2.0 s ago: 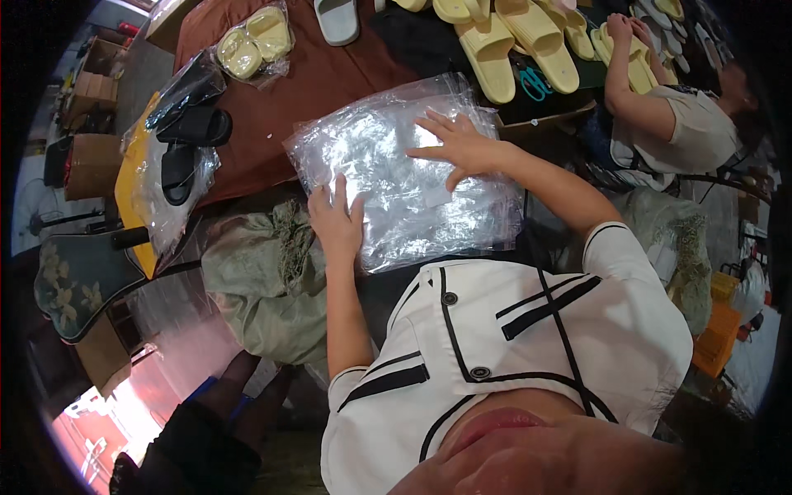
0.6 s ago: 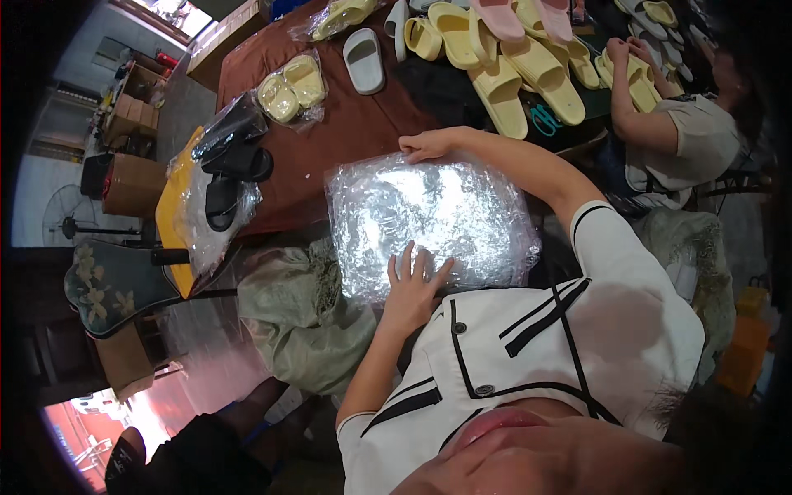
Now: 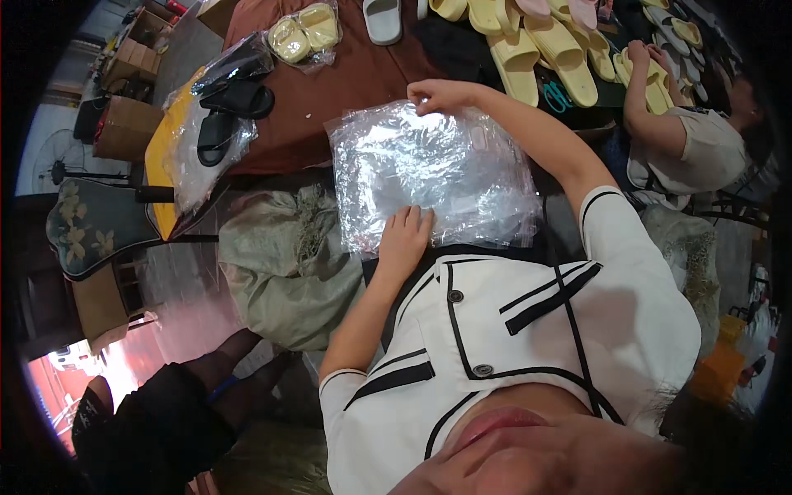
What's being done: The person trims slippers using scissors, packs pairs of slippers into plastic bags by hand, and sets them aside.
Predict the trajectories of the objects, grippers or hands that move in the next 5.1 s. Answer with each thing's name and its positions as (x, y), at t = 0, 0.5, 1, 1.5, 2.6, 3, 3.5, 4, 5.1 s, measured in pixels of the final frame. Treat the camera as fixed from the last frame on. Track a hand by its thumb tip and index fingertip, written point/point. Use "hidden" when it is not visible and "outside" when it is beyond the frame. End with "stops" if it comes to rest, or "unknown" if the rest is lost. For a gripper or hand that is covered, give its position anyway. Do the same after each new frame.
pair of yellow slippers: (304, 32) (304, 32) (304, 32) (304, 32) (300, 36) (304, 27) (337, 33) (412, 162) (421, 177)
clear plastic bag: (304, 37) (304, 37) (304, 37) (304, 37) (302, 41) (306, 33) (345, 35) (426, 161) (424, 177)
left hand: (421, 230)/(431, 209) (445, 238)/(447, 220) (434, 157)/(427, 120) (408, 150)/(393, 131) (409, 154)/(394, 135) (416, 149)/(401, 127) (406, 153)/(391, 133) (325, 167)/(356, 160) (368, 211)/(357, 182)
right hand: (418, 118)/(417, 107) (419, 112)/(415, 103) (429, 120)/(423, 107) (350, 83)/(345, 73) (302, 40)/(302, 39) outside outside (514, 90)/(488, 77) (482, 188)/(461, 150)

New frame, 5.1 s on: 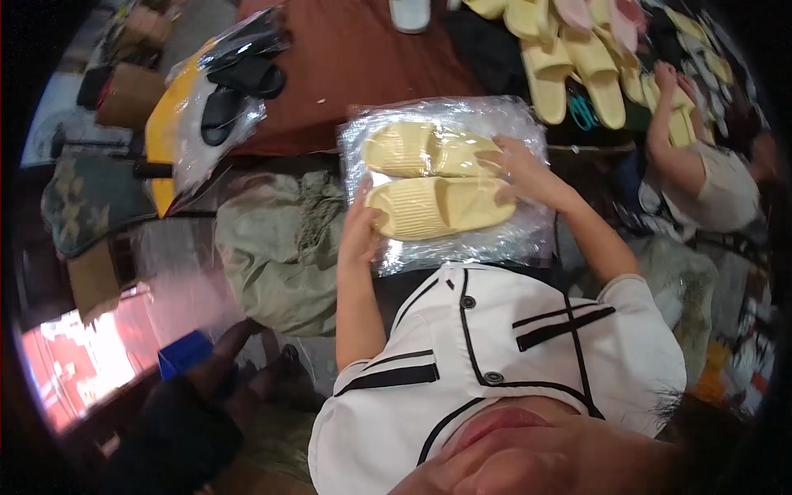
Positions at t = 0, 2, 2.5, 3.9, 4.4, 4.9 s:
pair of yellow slippers: (436, 179) (615, 22) outside hidden hidden hidden
clear plastic bag: (439, 181) (460, 175) (453, 169) hidden hidden hidden
pair of yellow slippers: outside outside outside outside outside (493, 151)
clear plastic bag: outside outside outside outside outside (498, 138)
left hand: (377, 211)/(368, 178) (381, 183)/(369, 142) (442, 179)/(432, 146) (435, 185)/(431, 155) (432, 181)/(426, 152) (428, 193)/(420, 169)
right hand: (498, 200)/(481, 158) (659, 71)/(664, 61) (622, 2)/outside outside outside (537, 92)/(541, 89)

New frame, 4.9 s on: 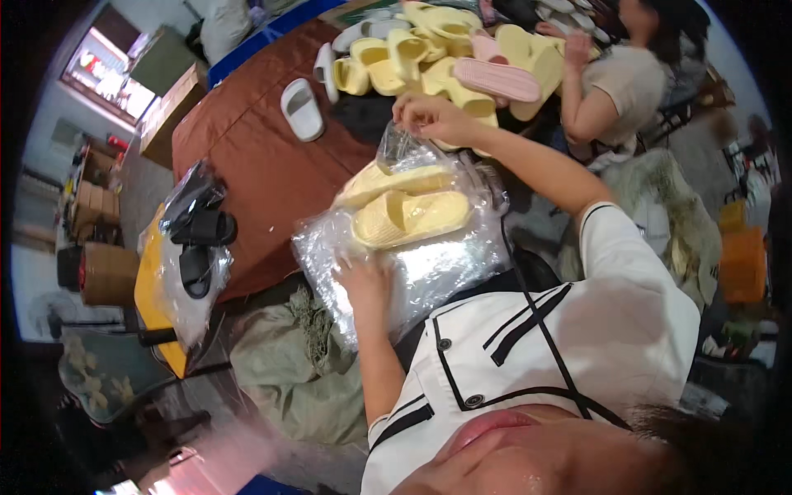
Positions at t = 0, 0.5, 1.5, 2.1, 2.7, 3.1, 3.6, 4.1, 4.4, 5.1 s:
pair of yellow slippers: (402, 204) (424, 200) (393, 226) (392, 234) (401, 238) (409, 236) (467, 176) (453, 49) outside hidden
clear plastic bag: (402, 192) (419, 200) (391, 229) (388, 242) (399, 246) (399, 250) (380, 260) (396, 246) (396, 240) (392, 246)
left hand: (386, 265)/(371, 249) (308, 260)/(300, 256) (367, 309)/(331, 275) (342, 295)/(315, 273) (327, 251)/(327, 255) (318, 260)/(313, 255) (287, 286)/(289, 277) (292, 271)/(292, 261) (295, 273)/(293, 265) (297, 268)/(277, 255)
right hand: (412, 137)/(413, 133) (449, 192)/(445, 184) (453, 202)/(429, 179) (445, 221)/(423, 207) (451, 221)/(434, 203) (459, 228)/(434, 213) (520, 172)/(503, 151) (490, 72)/(488, 60) (425, 6)/outside (419, 130)/(394, 100)

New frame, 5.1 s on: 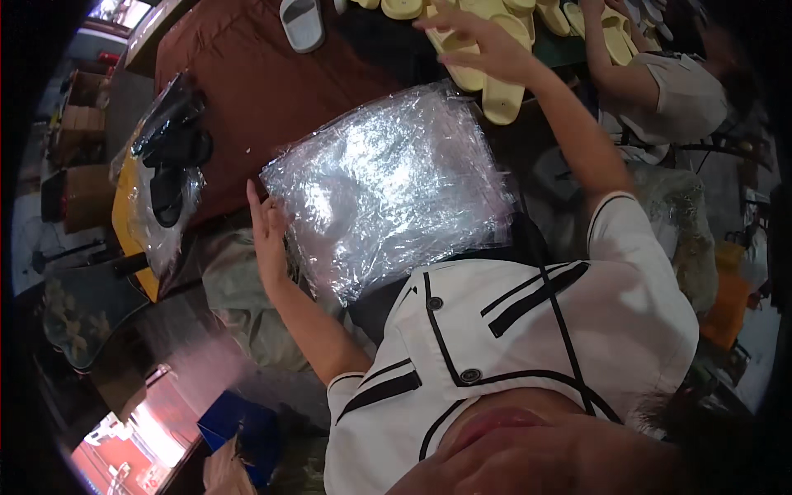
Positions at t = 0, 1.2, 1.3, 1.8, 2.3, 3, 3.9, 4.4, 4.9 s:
left hand: (270, 205)/(251, 186) (338, 289)/(306, 253) (342, 289)/(309, 255) (346, 284)/(310, 251) (371, 199)/(350, 163) (380, 196)/(357, 171) (180, 183)/(164, 168) (176, 173)/(155, 170) (185, 121)/(180, 103)
right hand: (443, 63)/(420, 21) (459, 194)/(426, 148) (458, 188)/(432, 148) (485, 210)/(483, 202) (483, 206)/(480, 199) (446, 183)/(375, 167) (457, 200)/(400, 167) (455, 205)/(402, 169) (455, 211)/(401, 174)

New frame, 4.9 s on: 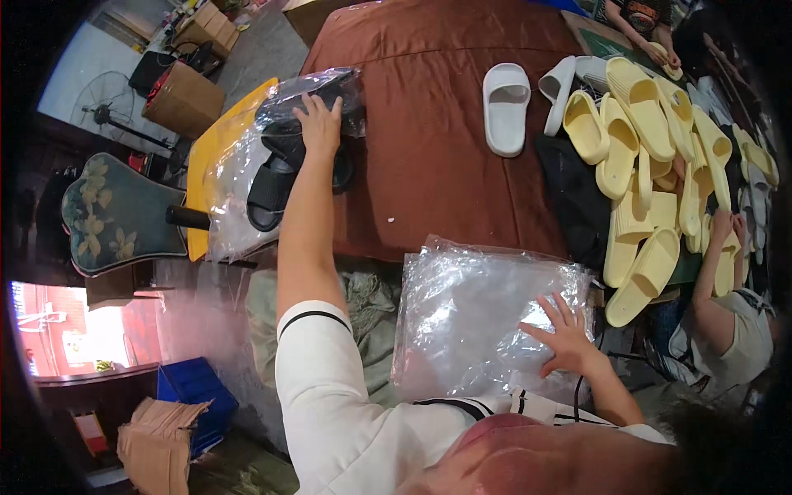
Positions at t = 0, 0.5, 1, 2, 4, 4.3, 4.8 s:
pair of black slippers: (309, 101) (332, 79) (554, 135) (500, 329) (506, 322) (506, 324) (521, 323)
clear plastic bag: (307, 101) (326, 80) (534, 127) (507, 339) (502, 320) stops
left hand: (332, 122)/(337, 98) (293, 59)/(294, 57) (383, 36)/(397, 34) (402, 393)/(397, 376) (451, 347)/(434, 292) (448, 342)/(432, 293) (425, 329)/(409, 295)
right hand: (546, 380)/(524, 329) (539, 380)/(524, 327) (538, 365)/(518, 318) (605, 353)/(608, 334) (561, 332)/(564, 302) (564, 335)/(564, 307) (569, 339)/(576, 308)

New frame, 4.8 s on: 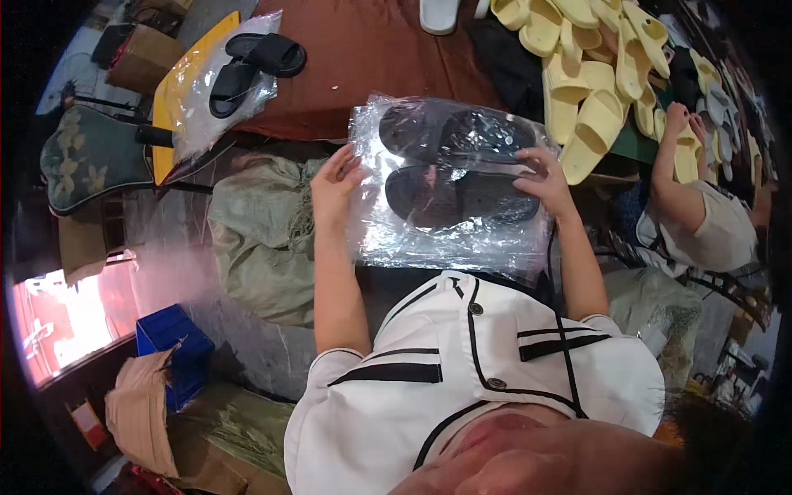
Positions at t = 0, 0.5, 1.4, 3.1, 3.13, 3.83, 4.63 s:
pair of black slippers: (460, 166) (536, 175) (474, 166) (485, 170) stops
single yellow slipper: (592, 137) (592, 137) (592, 137) (589, 128) (591, 125) (574, 27) (565, 47)
left hand: (365, 175)/(349, 146) (346, 180)/(345, 153) (348, 181)/(349, 158) (477, 167)/(473, 163) (476, 168)/(473, 165) (473, 167)/(471, 164) (485, 170)/(479, 164)
right hand: (517, 188)/(518, 155) (587, 200)/(593, 172) (522, 197)/(519, 175) (567, 159)/(577, 158) (570, 155)/(579, 155) (567, 48)/(569, 57) (583, 124)/(591, 131)

